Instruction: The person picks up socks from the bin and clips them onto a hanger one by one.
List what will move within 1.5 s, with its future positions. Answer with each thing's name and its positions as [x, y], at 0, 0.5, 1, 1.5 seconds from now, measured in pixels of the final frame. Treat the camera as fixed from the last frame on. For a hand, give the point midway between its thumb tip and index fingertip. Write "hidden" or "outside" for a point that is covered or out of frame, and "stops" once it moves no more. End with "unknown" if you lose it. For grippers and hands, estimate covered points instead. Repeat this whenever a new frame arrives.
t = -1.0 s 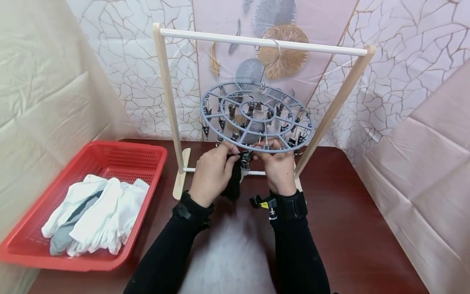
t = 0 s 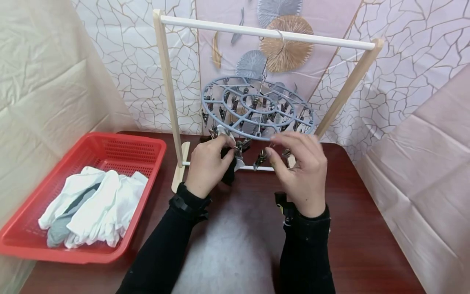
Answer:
black sock: [229, 167] [250, 159] stops
left hand: [239, 147] [234, 137] [240, 134] unknown
right hand: [270, 146] [279, 140] [275, 146] unknown

